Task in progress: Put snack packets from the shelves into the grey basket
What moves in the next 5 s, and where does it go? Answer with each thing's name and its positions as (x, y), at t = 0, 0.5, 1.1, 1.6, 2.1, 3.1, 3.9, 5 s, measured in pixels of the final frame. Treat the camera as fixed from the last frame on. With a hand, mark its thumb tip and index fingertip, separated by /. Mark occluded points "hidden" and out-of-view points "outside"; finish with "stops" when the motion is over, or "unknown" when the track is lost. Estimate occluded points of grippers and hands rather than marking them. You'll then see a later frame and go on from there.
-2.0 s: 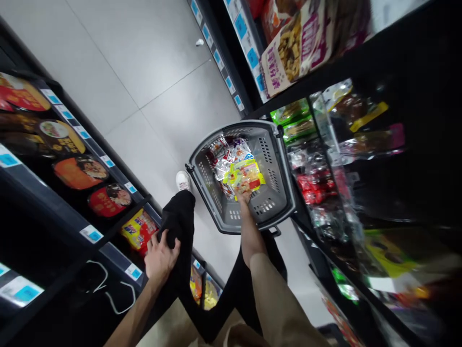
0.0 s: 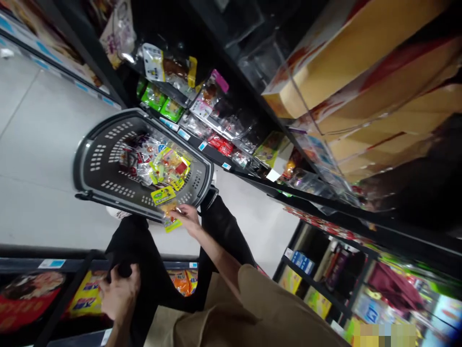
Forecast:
yellow snack packet: (167, 207) (287, 184) hidden hidden hidden hidden hidden hidden
red and orange snack packet: (178, 170) (178, 170) (178, 170) (178, 170) (178, 167) (169, 196) (167, 164) (204, 187)
right hand: (169, 214)/(173, 211) (291, 194)/(286, 191) (262, 190)/(263, 191) (175, 178)/(172, 173) (177, 181)/(180, 171) (163, 192)/(165, 191) (171, 156)/(169, 166) (209, 185)/(211, 189)

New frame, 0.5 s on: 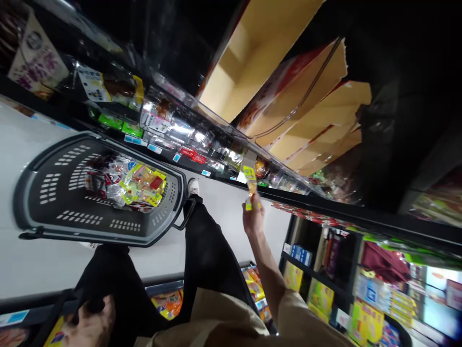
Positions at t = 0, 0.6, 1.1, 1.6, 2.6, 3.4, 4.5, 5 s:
red and orange snack packet: (152, 180) (152, 180) (152, 180) (152, 183) (135, 216) (123, 184) (167, 202) (262, 177)
right hand: (254, 195)/(251, 192) (231, 195)/(232, 195) (144, 196)/(140, 191) (150, 197)/(154, 187) (124, 213)/(128, 212) (120, 176)/(123, 187) (168, 199)/(174, 203) (270, 177)/(272, 177)

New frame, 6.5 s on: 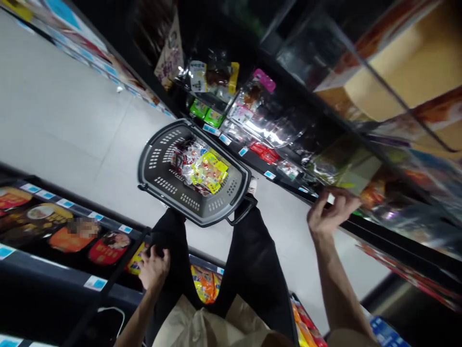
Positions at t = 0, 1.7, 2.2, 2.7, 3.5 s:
left hand: (165, 248)/(155, 246) (148, 249)/(141, 249) (124, 286)/(121, 269) unknown
right hand: (322, 195)/(321, 189) (207, 181)/(208, 183) unknown

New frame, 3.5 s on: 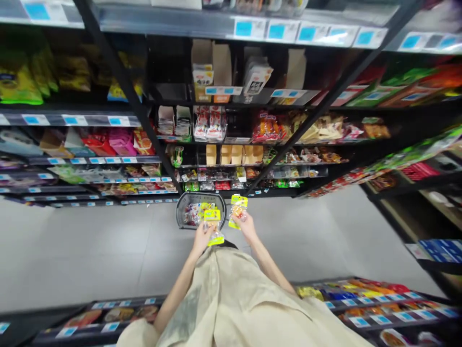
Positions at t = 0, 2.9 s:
yellow snack packet with clear window: (238, 212) (296, 250)
left hand: (215, 226)/(212, 222) (257, 181)/(256, 181)
right hand: (231, 217)/(234, 213) (294, 249)/(291, 255)

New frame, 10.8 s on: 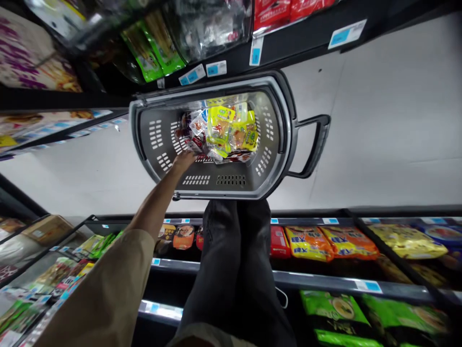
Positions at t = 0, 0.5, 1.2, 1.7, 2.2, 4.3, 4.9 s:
left hand: (192, 160)/(196, 162) outside unknown

